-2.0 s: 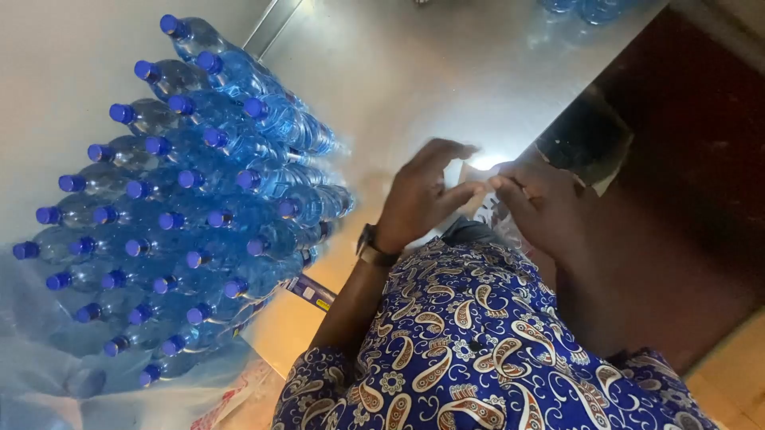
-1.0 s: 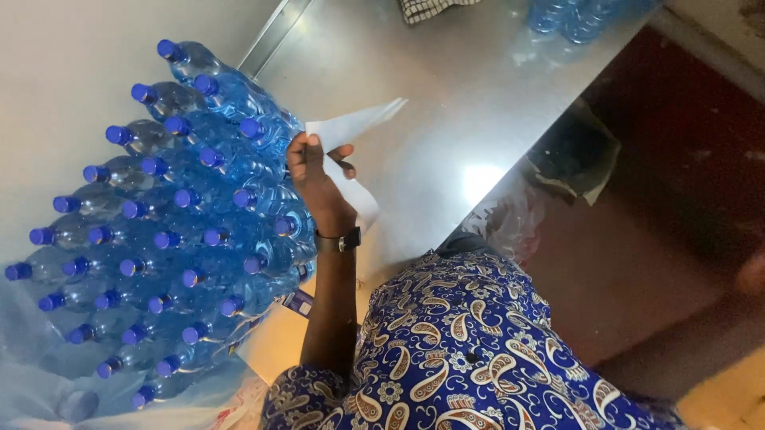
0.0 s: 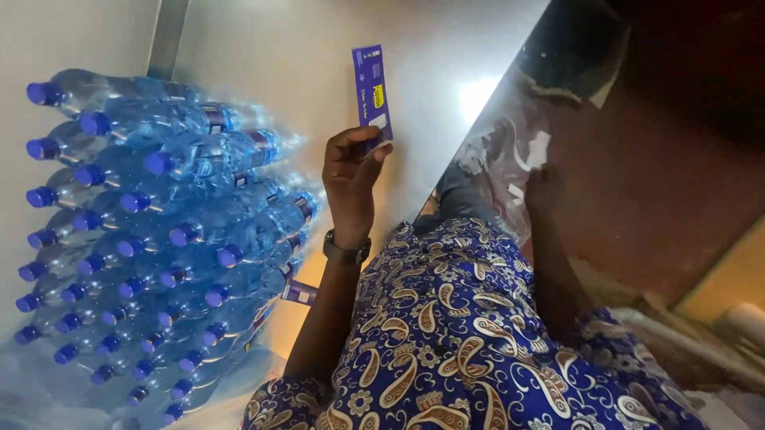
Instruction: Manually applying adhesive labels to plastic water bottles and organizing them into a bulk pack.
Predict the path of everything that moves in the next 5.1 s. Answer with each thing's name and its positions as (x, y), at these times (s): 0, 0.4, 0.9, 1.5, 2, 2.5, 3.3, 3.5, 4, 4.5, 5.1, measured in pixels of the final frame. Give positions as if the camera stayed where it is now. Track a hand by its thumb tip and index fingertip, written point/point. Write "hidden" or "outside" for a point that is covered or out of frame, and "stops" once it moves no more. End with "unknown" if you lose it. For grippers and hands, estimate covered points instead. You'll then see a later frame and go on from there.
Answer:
purple adhesive bottle label: (372, 98) (420, 91) (557, 40) (508, 94) (394, 130) (385, 163) (387, 160) (387, 160) (386, 163) (383, 173) (373, 168)
blue-capped water bottle: hidden hidden hidden (436, 3) (409, 105) (396, 109) (397, 106) (397, 110) (387, 114) (382, 128) (388, 117)
left hand: (378, 147)/(364, 130) (445, 159)/(439, 124) (503, 7)/outside (461, 12)/(424, 1) (420, 145)/(395, 120) (381, 153)/(372, 150) (381, 149)/(375, 152) (381, 148)/(375, 153) (374, 155)/(382, 164) (400, 189)/(374, 172) (368, 159)/(362, 164)
right hand: (538, 166)/(543, 166) (494, 144)/(486, 140) (602, 98)/(613, 95) (570, 96)/(580, 95) (448, 120)/(453, 120) (435, 144)/(435, 152) (434, 134)/(436, 146) (426, 132)/(430, 141) (410, 135)/(408, 144) (402, 176)/(401, 150) (380, 102)/(386, 95)

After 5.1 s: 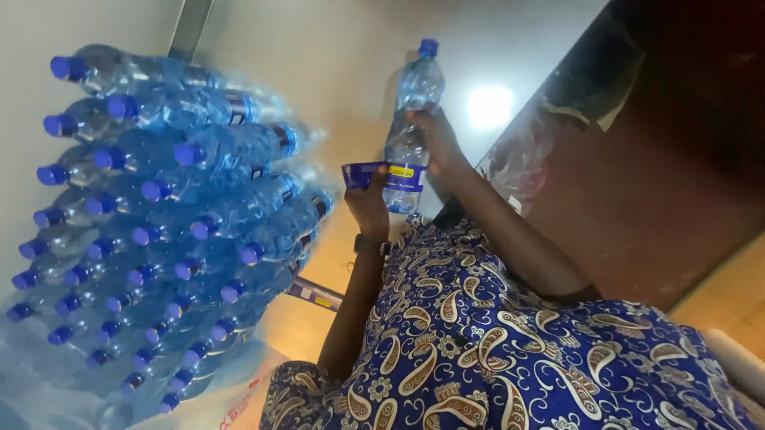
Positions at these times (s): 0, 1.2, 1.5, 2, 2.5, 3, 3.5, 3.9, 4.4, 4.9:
purple adhesive bottle label: (392, 177) (376, 182) hidden hidden hidden hidden hidden hidden hidden hidden
blue-capped water bottle: (412, 129) (364, 157) (299, 166) (262, 182) stops
purple adhesive bottle label: hidden hidden hidden hidden hidden hidden (324, 307) (352, 276) (365, 213) (377, 207)
left hand: (389, 169)/(382, 172) (401, 187)/(358, 157) (368, 220)/(350, 206) (325, 281)/(333, 296) (318, 289)/(316, 290) (315, 300)/(306, 301) (304, 306)/(310, 309) (349, 287)/(348, 286) (353, 207)/(344, 209) (386, 206)/(371, 196)
right hand: (405, 112)/(410, 106) (368, 190)/(365, 123) (315, 182)/(304, 133) (279, 197)/(275, 139) (335, 171)/(344, 138) (370, 193)/(373, 172) (370, 197)/(372, 178) (356, 264)/(350, 243) (378, 201)/(373, 182) (385, 207)/(382, 207)

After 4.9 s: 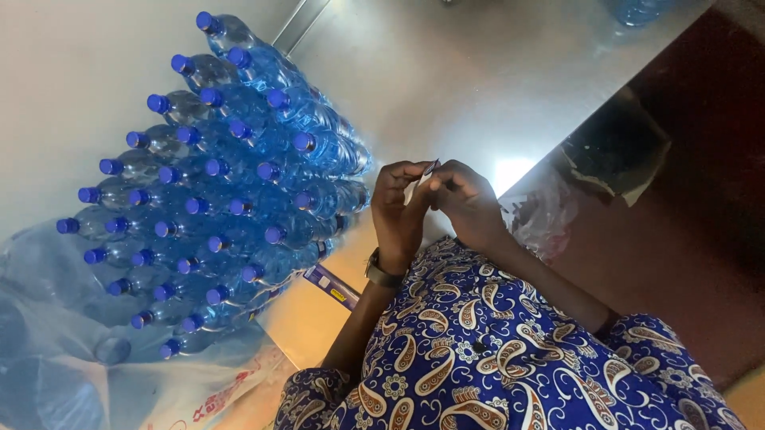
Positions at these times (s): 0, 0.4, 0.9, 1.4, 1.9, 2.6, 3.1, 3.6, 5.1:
purple adhesive bottle label: (423, 182) (391, 165) (487, 181) (477, 193) (347, 97) (450, 72) (490, 117) (611, 108) (440, 167)
white label backing strip: (421, 191) (452, 162) (493, 179) (464, 207) outside (540, 213) hidden hidden hidden
left hand: (433, 180)/(420, 170) (372, 155)/(372, 159) (436, 178)/(430, 153) (486, 186)/(489, 180) (330, 124)/(334, 121) (421, 128)/(420, 121) (504, 179)/(491, 147) (554, 122)/(542, 76) (435, 155)/(427, 157)
right hand: (430, 183)/(425, 186) (480, 164)/(484, 164) (512, 174)/(511, 167) (500, 184)/(487, 172) outside (558, 204)/(553, 206) (527, 212)/(538, 209) (623, 165)/(640, 160) (479, 157)/(477, 164)

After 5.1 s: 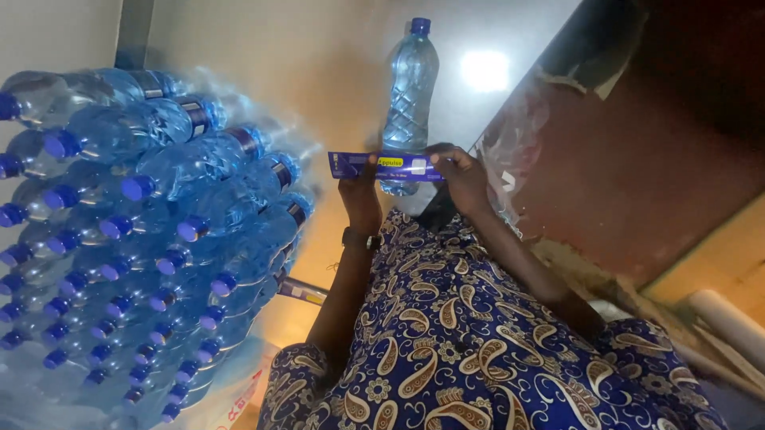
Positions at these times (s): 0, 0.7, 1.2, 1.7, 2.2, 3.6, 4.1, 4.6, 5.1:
purple adhesive bottle label: (386, 166) (384, 163) (383, 160) (384, 160) (386, 177) (378, 94) hidden hidden hidden
blue-capped water bottle: (409, 107) (406, 105) (403, 108) (384, 118) (405, 134) (379, 55) outside (149, 6) (149, 6)
purple adhesive bottle label: hidden hidden hidden hidden hidden hidden hidden (300, 309) (368, 175)
left hand: (379, 153)/(370, 154) (377, 150)/(369, 150) (374, 145)/(372, 147) (388, 177)/(380, 161) (380, 168)/(373, 169) (337, 265)/(336, 261) (314, 284)/(307, 296) (299, 308)/(298, 303) (368, 210)/(342, 169)
right hand: (427, 151)/(426, 158) (429, 151)/(430, 160) (419, 152)/(424, 145) (416, 140)/(404, 135) (390, 125)/(402, 123) (363, 80)/(396, 30) (173, 22)/outside (246, 51)/(251, 8) (373, 198)/(378, 200)

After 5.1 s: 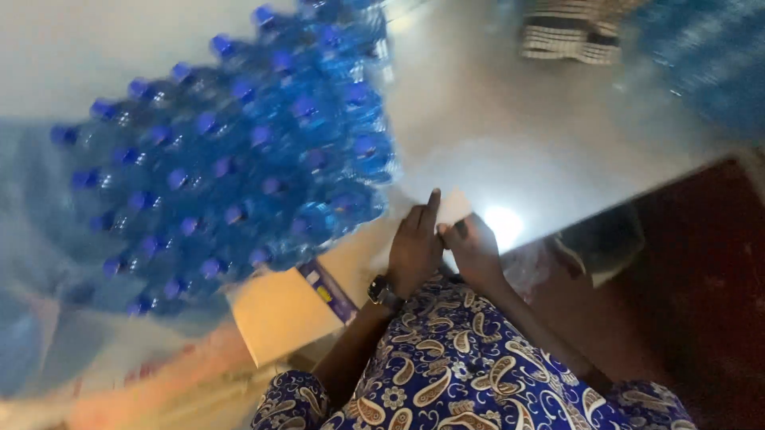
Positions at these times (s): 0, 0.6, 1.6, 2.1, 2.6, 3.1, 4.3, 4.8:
purple adhesive bottle label: (452, 209) (505, 230) (497, 223) (461, 212) (535, 221) (530, 190) (529, 179) (606, 208)
white label backing strip: (452, 209) (501, 238) (522, 230) (619, 243) (538, 279) (663, 274) hidden hidden
left hand: (435, 239)/(436, 194) (511, 243)/(508, 212) (495, 210)/(489, 215) (454, 183)/(464, 154) (559, 254)/(557, 249) (470, 159)/(473, 158) (537, 236)/(537, 208) (579, 205)/(604, 166)
right hand: (448, 230)/(448, 234) (501, 239)/(502, 245) (528, 240)/(523, 246) (620, 258)/(621, 252) (578, 266)/(575, 241) (730, 312)/(741, 307) (531, 267)/(532, 266) (619, 264)/(626, 261)

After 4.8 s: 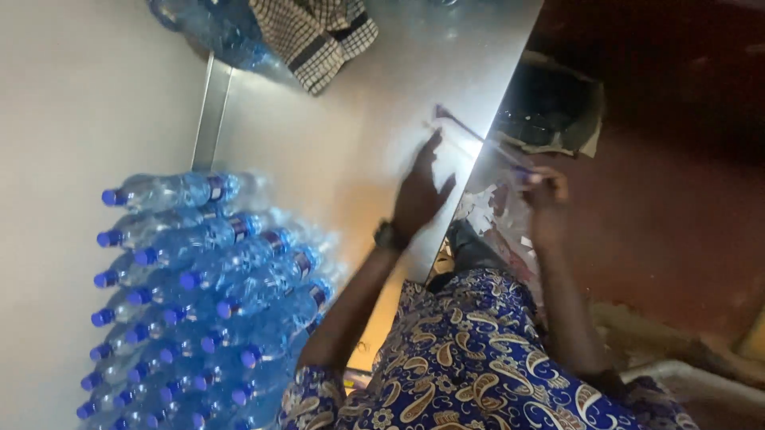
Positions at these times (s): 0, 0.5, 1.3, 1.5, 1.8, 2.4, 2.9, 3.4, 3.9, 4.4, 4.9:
purple adhesive bottle label: (484, 141) (509, 202) (373, 246) (379, 253) (381, 253) (383, 253) (382, 254) (376, 258) (389, 261) (370, 268) (268, 211)
blue-capped water bottle: hidden hidden (387, 209) (385, 208) (385, 206) (387, 207) (378, 213) (379, 217) (383, 213) (364, 206) (249, 187)
left hand: (451, 168)/(436, 127) outside (381, 233)/(368, 224) (374, 238)/(371, 236) (376, 239)/(368, 235) (377, 244)/(369, 240) (375, 250)/(379, 247) (365, 246)/(368, 250) (360, 252)/(362, 248) (360, 283)/(345, 248) (346, 368)/(340, 373)
right hand: (534, 177)/(537, 170) (578, 187)/(584, 185) (412, 218)/(414, 222) (416, 233)/(418, 237) (417, 232)/(419, 238) (411, 228)/(417, 236) (403, 229)/(399, 229) (374, 222)/(391, 199) (385, 201)/(372, 203) (374, 221)/(358, 196) (246, 213)/(243, 167)

